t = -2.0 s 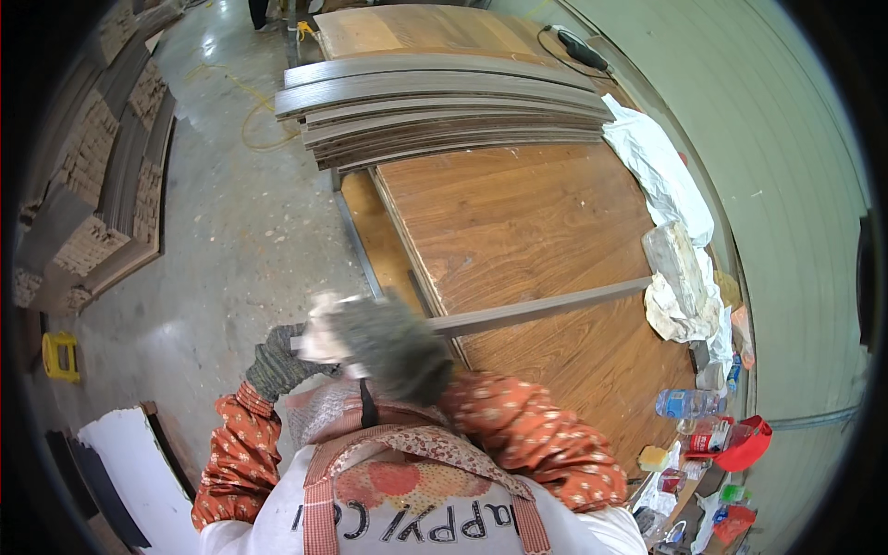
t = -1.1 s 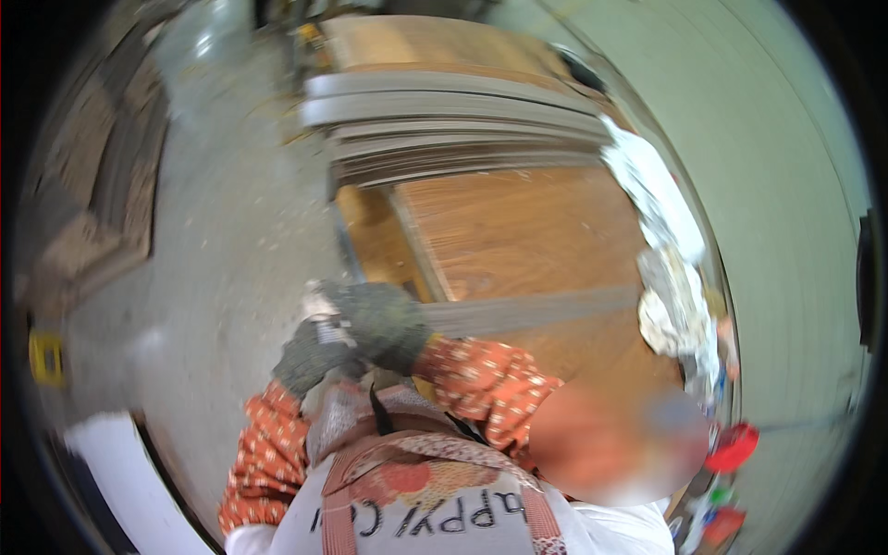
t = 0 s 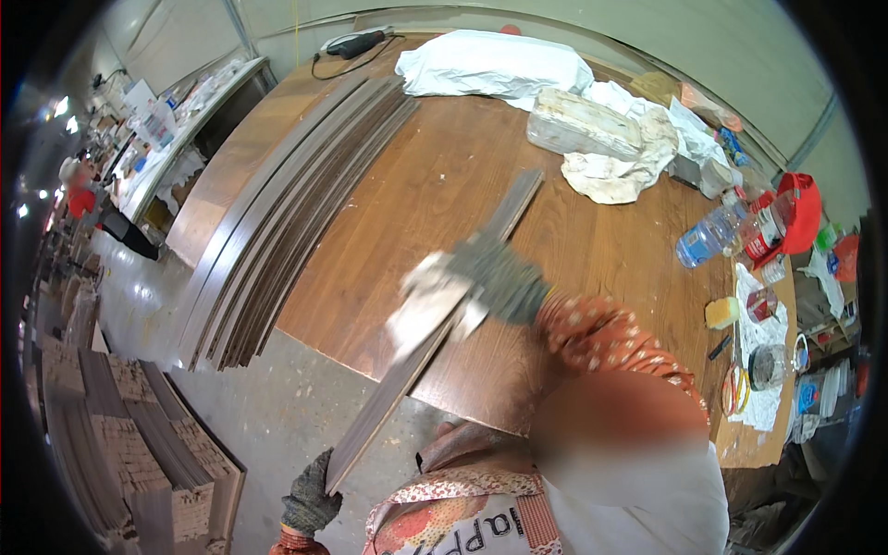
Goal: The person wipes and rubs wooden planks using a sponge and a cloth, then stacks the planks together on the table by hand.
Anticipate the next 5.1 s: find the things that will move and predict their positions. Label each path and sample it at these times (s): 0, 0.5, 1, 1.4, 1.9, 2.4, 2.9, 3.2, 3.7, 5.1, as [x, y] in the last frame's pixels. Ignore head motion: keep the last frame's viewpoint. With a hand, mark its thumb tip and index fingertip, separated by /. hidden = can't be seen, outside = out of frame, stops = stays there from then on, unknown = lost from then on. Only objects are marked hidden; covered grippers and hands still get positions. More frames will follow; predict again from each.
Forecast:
long grey wood-grain plank: [433, 337] [444, 343] [457, 313] [441, 342] [445, 327] [433, 315] [436, 322] [440, 339] [435, 368] [434, 351]
stained off-white wiping cloth: [433, 301] [574, 145] [390, 349] [472, 275] [614, 210] [636, 249] stops
yellow sponge: [720, 314] [720, 314] [720, 314] [720, 314] [720, 314] [720, 314] [727, 286] [559, 259] [543, 209] [626, 253]
left hand: [339, 497]/[328, 455] [334, 496]/[328, 474] [359, 500]/[327, 471] [354, 502]/[327, 481] [345, 488]/[307, 452] [339, 486]/[302, 433] [328, 473]/[309, 455] [319, 492]/[311, 480] [325, 519]/[315, 509] [340, 507]/[320, 487]
right hand: [457, 304]/[431, 273] [600, 159]/[607, 135] [446, 391]/[405, 371] [492, 283]/[475, 242] [637, 223]/[643, 201] [716, 291]/[744, 272] [711, 287]/[743, 266] [547, 286]/[568, 237] [537, 227]/[544, 184] [623, 265]/[642, 222]

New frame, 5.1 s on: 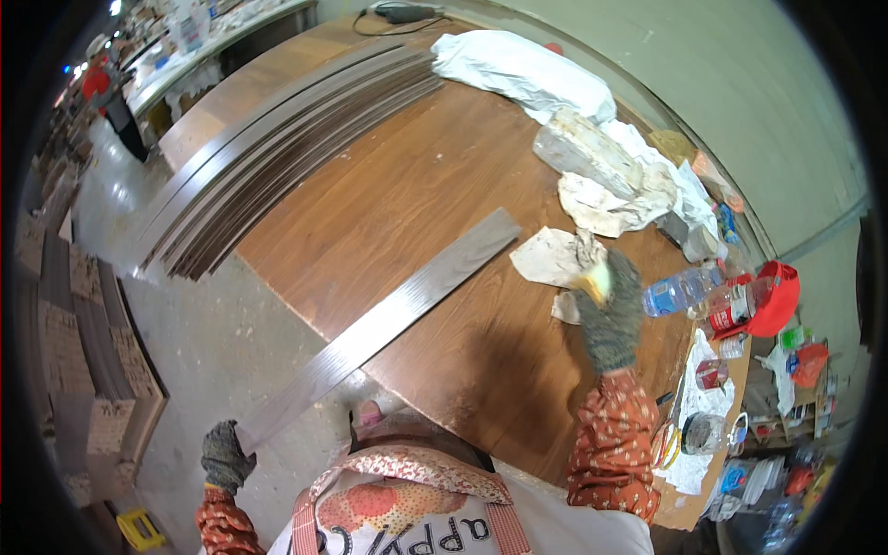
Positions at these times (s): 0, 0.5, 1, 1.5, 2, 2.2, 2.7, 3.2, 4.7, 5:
long grey wood-grain plank: [380, 325] [320, 325] [205, 60] [396, 247] [391, 286] [395, 282] [387, 316] [401, 285] [384, 328] [377, 329]
stained off-white wiping cloth: [555, 261] [555, 261] [555, 261] [555, 261] [457, 259] [314, 347] [451, 197] [541, 251] [542, 271] [542, 271]
yellow sponge: [594, 282] [659, 335] [659, 335] [659, 335] [659, 335] [659, 335] [659, 335] [659, 335] [499, 228] [450, 271]
left hand: [248, 453]/[233, 427] [143, 376]/[140, 351] [238, 217]/[150, 107] [325, 377]/[304, 318] [351, 400]/[325, 355] [345, 416]/[329, 370] [314, 447]/[290, 421] [317, 427]/[297, 393] [299, 467]/[284, 412] [294, 471]/[275, 414]
right hand: [588, 291]/[618, 256] [488, 325]/[485, 255] [276, 303]/[288, 261] [562, 271]/[594, 250] [466, 294]/[475, 255] [341, 365]/[323, 339] [467, 203]/[457, 182] [550, 265]/[560, 240] [479, 247]/[511, 206] [446, 290]/[453, 249]

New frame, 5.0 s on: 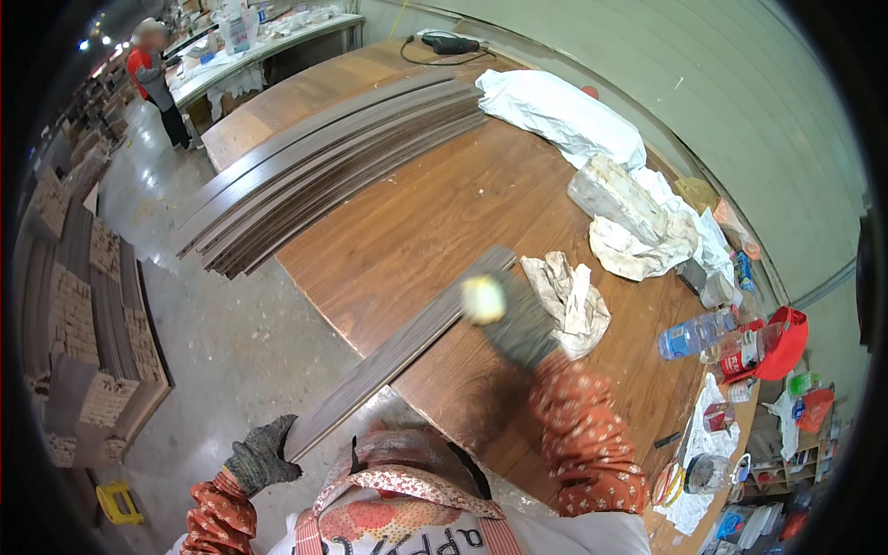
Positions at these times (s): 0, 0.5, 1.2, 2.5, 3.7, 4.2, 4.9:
long grey wood-grain plank: [402, 348] [417, 349] [359, 374] [374, 349] [417, 313] [432, 305] [415, 338]
stained off-white wiping cloth: [569, 301] [569, 301] [569, 301] [569, 301] [569, 301] [341, 333] [481, 206]
yellow sponge: [483, 298] [572, 258] [487, 281] [548, 254] [700, 379] stops
left hand: [303, 476]/[291, 420] [299, 454]/[291, 406] [264, 437]/[251, 408] [262, 421]/[250, 391] [309, 445]/[284, 385] [311, 447]/[293, 411] [292, 461]/[312, 450]
right hand: [476, 316]/[486, 278] [549, 260]/[583, 239] [470, 303]/[490, 260] [528, 273]/[564, 236] [565, 307]/[583, 284] [381, 345]/[377, 318] [504, 214]/[514, 196]

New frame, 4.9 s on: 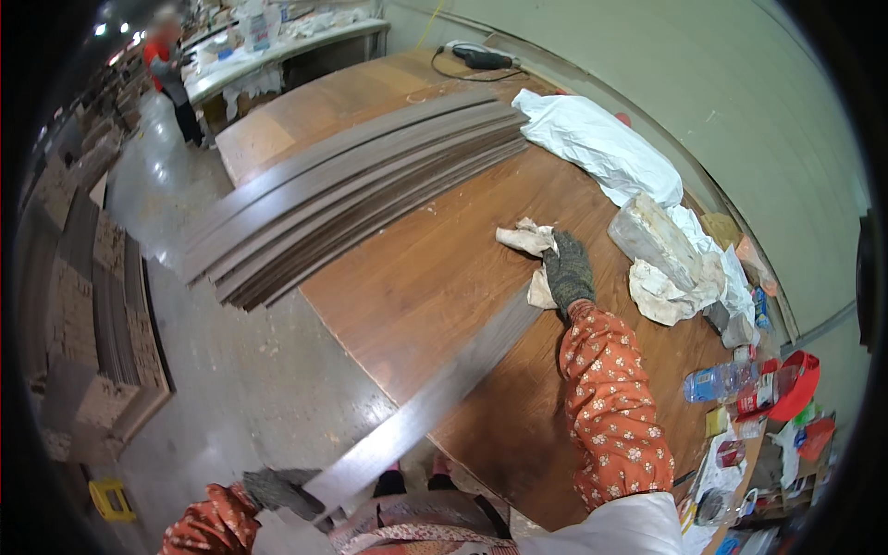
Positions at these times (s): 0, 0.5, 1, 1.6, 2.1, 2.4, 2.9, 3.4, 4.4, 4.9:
long grey wood-grain plank: [451, 384] [483, 371] [481, 396] [462, 408] [469, 409] [485, 403] [478, 406] [459, 400] [432, 410] [436, 412]
stained off-white wiping cloth: [531, 250] [394, 434] [611, 288] [555, 286] [502, 330] [591, 266] [520, 326] [510, 312] [563, 290] [291, 447]
left hand: [320, 510]/[338, 495] [330, 523]/[334, 485] [320, 498]/[326, 468] [331, 515]/[314, 466] [331, 515]/[317, 482] [343, 487]/[334, 459] [331, 486]/[329, 458] [325, 502]/[317, 465] [318, 497]/[293, 465] [300, 460]/[307, 438]
right hand: [545, 251]/[554, 232] [423, 432]/[413, 394] [619, 284]/[621, 278] [569, 293]/[577, 271] [516, 347]/[531, 314] [597, 276]/[606, 264] [543, 345]/[549, 316] [538, 335]/[546, 303] [583, 302]/[584, 277] [328, 474]/[302, 441]

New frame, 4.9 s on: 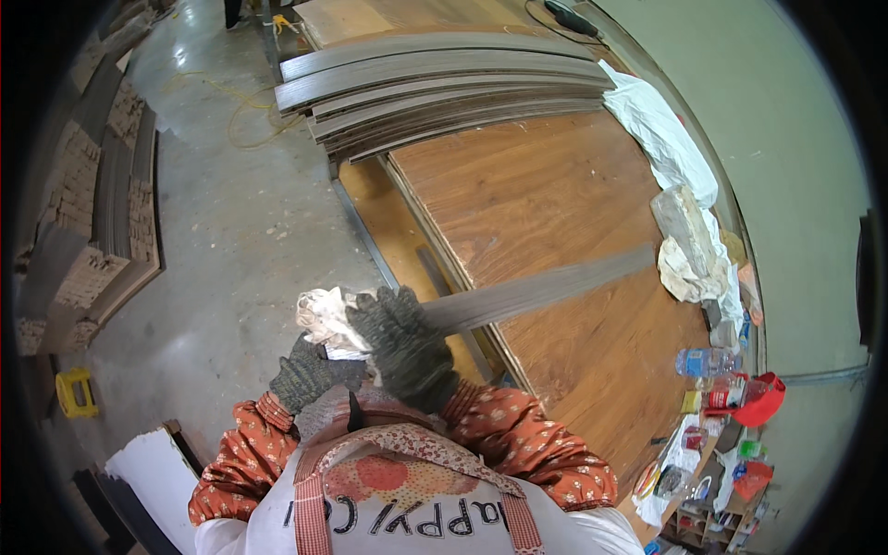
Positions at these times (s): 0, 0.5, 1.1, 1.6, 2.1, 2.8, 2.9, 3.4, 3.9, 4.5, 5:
long grey wood-grain plank: [493, 302] [452, 288] [498, 278] [458, 277] [498, 273] [507, 216] [516, 239] [539, 281] [495, 314] [459, 300] [465, 297]
stained off-white wiping cloth: [330, 318] [482, 261] [332, 293] [482, 262] [544, 372] [633, 378] stops
yellow sponge: [692, 401] [692, 401] [692, 401] [692, 401] [692, 401] [692, 401] [697, 392] [710, 397] [535, 329] [481, 366] [429, 428]
left hand: [338, 334]/[344, 313] [353, 334]/[351, 301] [348, 301]/[356, 290] [333, 285]/[343, 286] [313, 308]/[329, 290] [404, 370]/[386, 339] [429, 376]/[410, 339] [470, 385]/[447, 360] [430, 385]/[418, 355] [361, 372]/[382, 358] [380, 344]/[400, 338]
right hand: [369, 352]/[354, 309] [481, 306]/[501, 266] [373, 325]/[365, 294] [486, 284]/[506, 254] [581, 391]/[593, 362] [686, 393]/[700, 391] [686, 396]/[705, 390] [697, 400]/[725, 388] [512, 341]/[533, 290] [460, 379]/[494, 316] [427, 430]/[440, 370]

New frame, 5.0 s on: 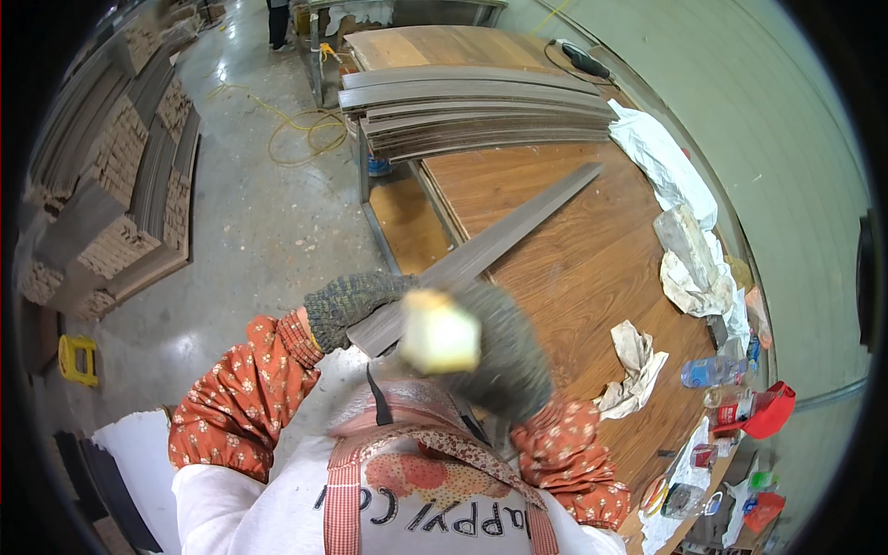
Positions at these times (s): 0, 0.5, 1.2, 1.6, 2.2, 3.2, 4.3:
long grey wood-grain plank: [479, 253] [514, 236] [492, 232] [505, 238] [463, 257] [545, 205] [545, 205]
stained off-white wiping cloth: [631, 369] [631, 369] [631, 369] [631, 350] [422, 271] [639, 300] [680, 334]
yellow sponge: [440, 333] [557, 345] [692, 433] stops
left hand: [405, 284]/[422, 288] [459, 310]/[484, 309] [378, 307]/[407, 316] [417, 330]/[422, 321] [318, 369]/[334, 364] [559, 277]/[559, 220] [620, 323]/[643, 294]
right hand: [437, 351]/[455, 285] [537, 366]/[571, 327] [654, 413]/[693, 397] [627, 358]/[637, 346] [447, 264]/[437, 251] [620, 333]/[625, 289] [675, 351]/[674, 339]

